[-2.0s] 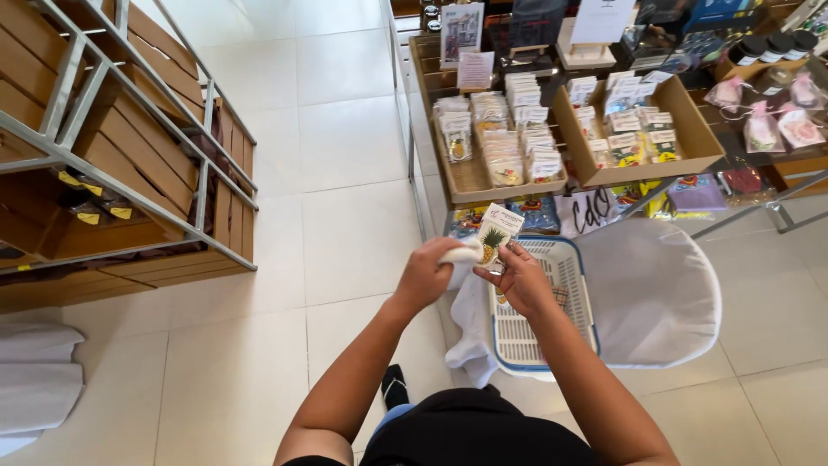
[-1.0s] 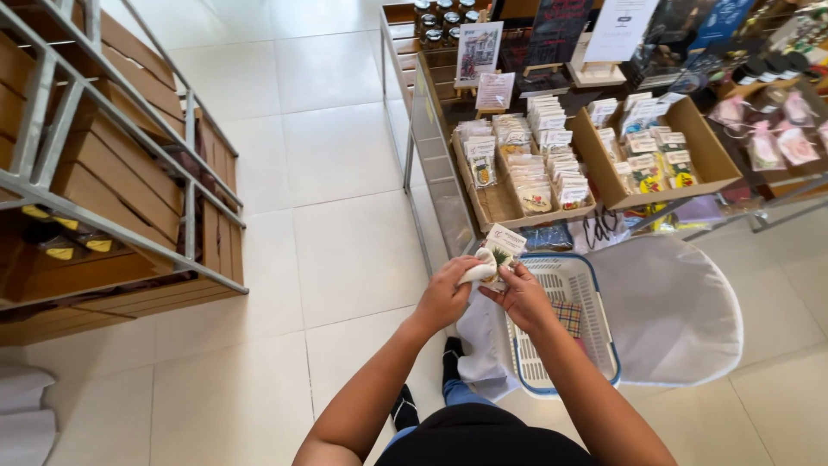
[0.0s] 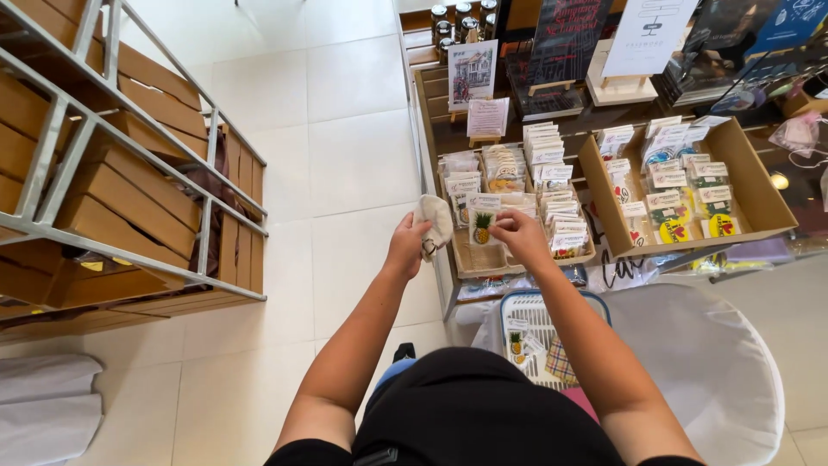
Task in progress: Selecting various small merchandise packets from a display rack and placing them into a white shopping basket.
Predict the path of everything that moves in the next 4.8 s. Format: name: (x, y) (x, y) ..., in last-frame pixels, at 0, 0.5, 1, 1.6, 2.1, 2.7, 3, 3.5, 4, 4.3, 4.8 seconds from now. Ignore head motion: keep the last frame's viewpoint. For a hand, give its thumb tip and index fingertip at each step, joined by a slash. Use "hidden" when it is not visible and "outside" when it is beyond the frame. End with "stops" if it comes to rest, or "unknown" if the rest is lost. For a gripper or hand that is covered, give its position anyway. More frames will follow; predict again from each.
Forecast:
white wiping cloth: (435, 220) (419, 200) (422, 203) (454, 229) (464, 253) (478, 376) (503, 407) (514, 355) (504, 344) (490, 343) (520, 345)
pineapple souvenir packet: (483, 220) (471, 212) (472, 193) stops
pineapple souvenir packet: hidden hidden hidden hidden hidden hidden (529, 336) (529, 336) (529, 336) (521, 329) (553, 355)
left hand: (427, 221)/(423, 208) (412, 201)/(410, 187) (415, 205)/(416, 192) (454, 234)/(451, 221) (465, 259)/(457, 246) (475, 392)/(466, 363) (503, 432)/(498, 409) (515, 363)/(508, 351) (506, 351)/(498, 341) (493, 350)/(485, 339) (521, 359)/(513, 339)
right hand: (488, 231)/(495, 219) (478, 224)/(482, 215) (483, 219)/(485, 207) (483, 243)/(480, 231) (482, 279)/(478, 266) (479, 392)/(480, 379) (497, 425)/(499, 412) (545, 372)/(546, 364) (515, 334)/(519, 336) (509, 334)/(513, 336) (552, 372)/(562, 363)

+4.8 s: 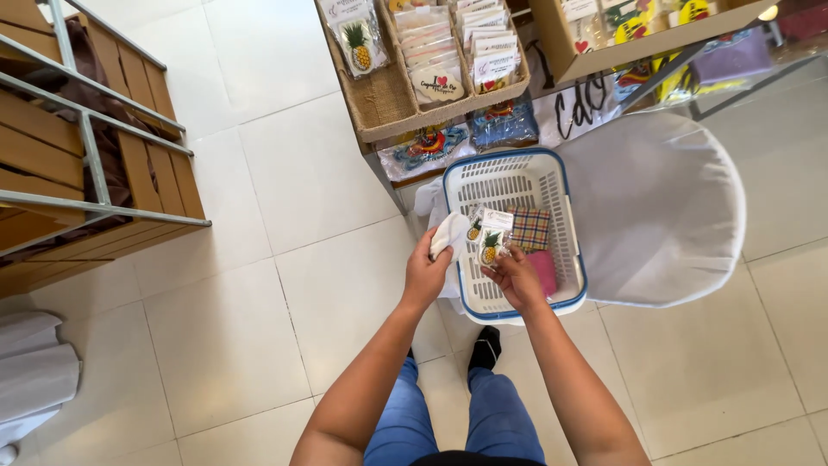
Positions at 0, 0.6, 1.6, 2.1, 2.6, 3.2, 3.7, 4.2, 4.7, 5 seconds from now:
white wiping cloth: (449, 234) (430, 308) (335, 311) (328, 313) (347, 278) (378, 215) (417, 192) (302, 111) (288, 87) (291, 91)
pineapple souvenir packet: (492, 238) (461, 257) (352, 306) (358, 276) (397, 269) (447, 181) (449, 183) (384, 89) (370, 64) (380, 56)
left hand: (450, 250)/(441, 229) (400, 321)/(433, 299) (335, 311)/(333, 279) (333, 342)/(326, 297) (330, 292)/(341, 265) (376, 240)/(366, 195) (418, 215)/(407, 175) (294, 120)/(281, 93) (280, 98)/(271, 74) (283, 100)/(275, 74)
right hand: (496, 256)/(507, 245) (473, 286)/(486, 258) (383, 311)/(402, 261) (371, 299)/(370, 272) (405, 263)/(400, 237) (459, 185)/(449, 161) (445, 194)/(459, 167) (399, 101)/(405, 89) (384, 74)/(389, 64) (392, 65)/(395, 54)

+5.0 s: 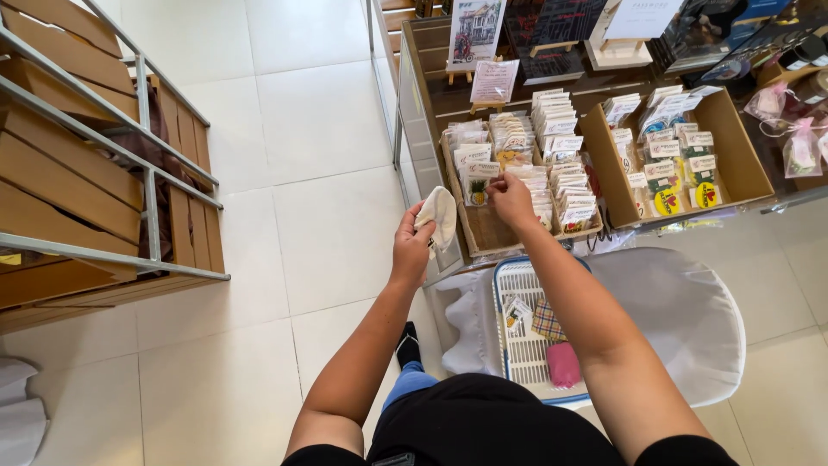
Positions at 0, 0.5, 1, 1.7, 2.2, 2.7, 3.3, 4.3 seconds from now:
white wiping cloth: (437, 216) (462, 223) (561, 306) (591, 396) (536, 386) (514, 352) (512, 357) outside
pineapple souvenir packet: (516, 315) (516, 315) (516, 315) (516, 315) (516, 315) (516, 315) (530, 325) (668, 436)
left hand: (431, 222)/(425, 201) (455, 229)/(448, 206) (558, 317)/(556, 289) (614, 416)/(602, 388) (535, 395)/(533, 373) (515, 358)/(509, 344) (513, 363)/(507, 348) outside/(662, 465)
right hand: (486, 191)/(488, 183) (511, 211)/(510, 195) (578, 306)/(573, 292) (597, 395)/(595, 383) (563, 394)/(561, 385) (516, 340)/(515, 339) (526, 332)/(527, 333) (655, 423)/(660, 423)

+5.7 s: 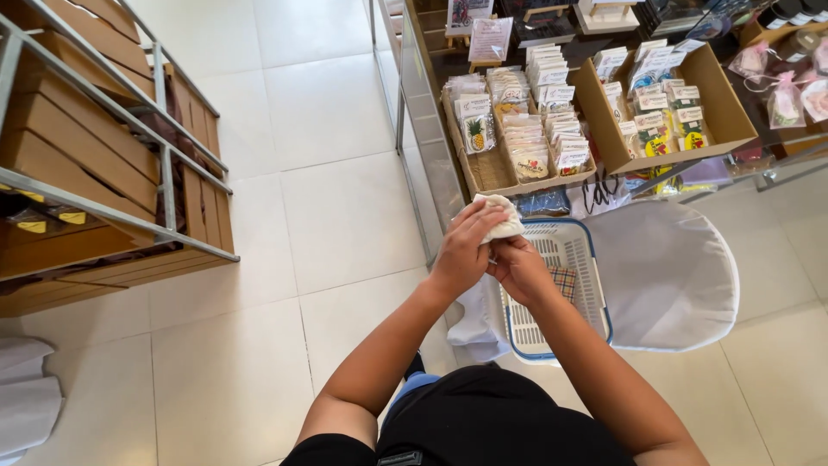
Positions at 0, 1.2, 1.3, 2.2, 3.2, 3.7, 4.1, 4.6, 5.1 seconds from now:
white wiping cloth: (499, 217) (499, 224) (507, 222) (460, 172) (437, 142) (444, 145) (538, 222) (552, 298) (517, 282)
pineapple souvenir packet: (505, 233) (536, 214) (546, 218) (520, 161) (461, 138) (472, 133) stops
left hand: (487, 233)/(509, 214) (500, 215)/(499, 206) (509, 212)/(508, 205) (457, 171)/(450, 162) (437, 145)/(432, 134) (443, 148)/(437, 137) (540, 230)/(531, 213) (553, 305)/(547, 290) (521, 287)/(510, 276)
right hand: (495, 243)/(496, 230) (530, 219)/(531, 209) (538, 223)/(538, 215) (517, 173)/(524, 165) (468, 154)/(472, 148) (484, 155)/(487, 142) (556, 249)/(556, 240) (572, 315)/(571, 309) (510, 299)/(508, 299)

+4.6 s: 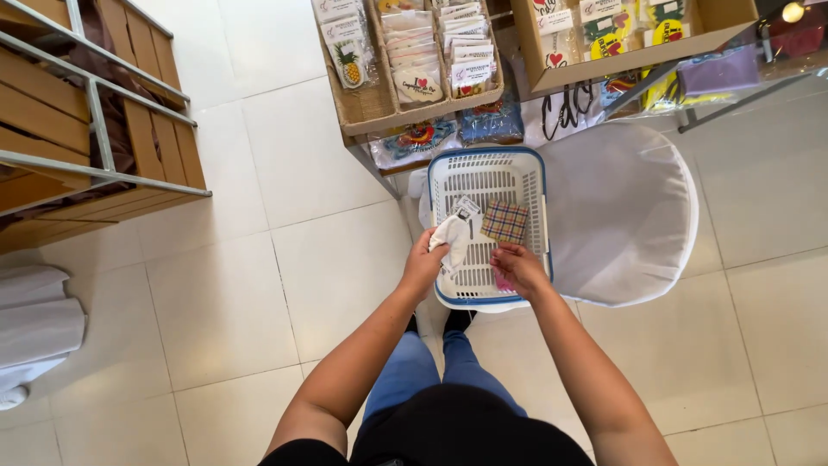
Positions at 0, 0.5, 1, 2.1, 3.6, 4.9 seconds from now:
white wiping cloth: (450, 239) (433, 217) (414, 230) (380, 244) (409, 189) (299, 66)
pineapple souvenir packet: (466, 211) (466, 211) (452, 199) (393, 263) (425, 207) (334, 103)
left hand: (449, 247)/(447, 230) (434, 223)/(429, 210) (412, 234)/(410, 222) (369, 264)/(385, 245) (409, 196)/(413, 170) (300, 92)/(297, 60)
right hand: (496, 251)/(500, 244) (461, 226)/(462, 226) (449, 203)/(465, 209) (412, 245)/(411, 232) (449, 196)/(449, 184) (361, 90)/(369, 79)

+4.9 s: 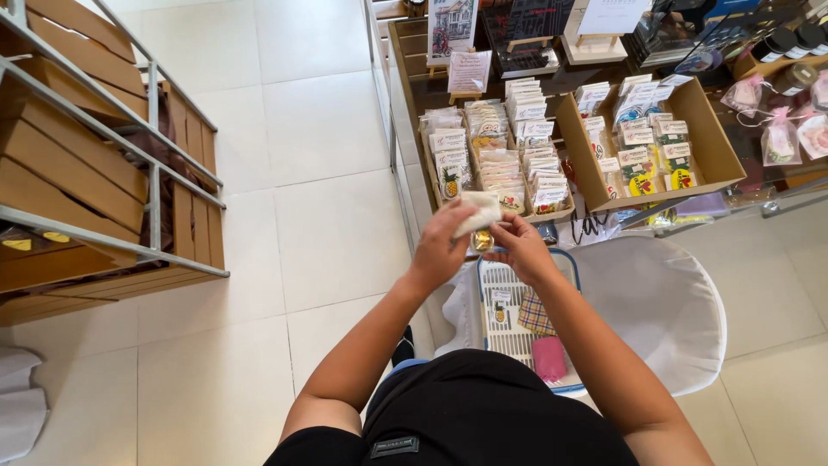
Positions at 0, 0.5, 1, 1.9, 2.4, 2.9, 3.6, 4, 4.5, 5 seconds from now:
white wiping cloth: (477, 211) (409, 193) (410, 203) (520, 293) (517, 345) (495, 331) (491, 335) (503, 338) (530, 368) (530, 389)
pineapple souvenir packet: (483, 236) (460, 194) (456, 189) (467, 185) stops
pineapple souvenir packet: (501, 306) (501, 306) (501, 306) (501, 306) (501, 306) (501, 306) (505, 318) (523, 347) (529, 351) (546, 343)
left hand: (472, 228)/(478, 207) (410, 204)/(409, 185) (410, 212)/(410, 195) (522, 303)/(520, 283) (518, 350)/(508, 338) (502, 337)/(492, 327) (493, 344)/(489, 331) (507, 349)/(502, 330) (515, 382)/(533, 363) (514, 402)/(534, 391)
right hand: (491, 224)/(493, 216) (468, 203)/(473, 196) (470, 198)/(471, 190) (565, 321)/(559, 308) (538, 355)/(538, 350) (493, 328)/(503, 327) (495, 327)/(507, 325) (515, 356)/(516, 349) (522, 373)/(520, 364) (546, 352)/(538, 343)

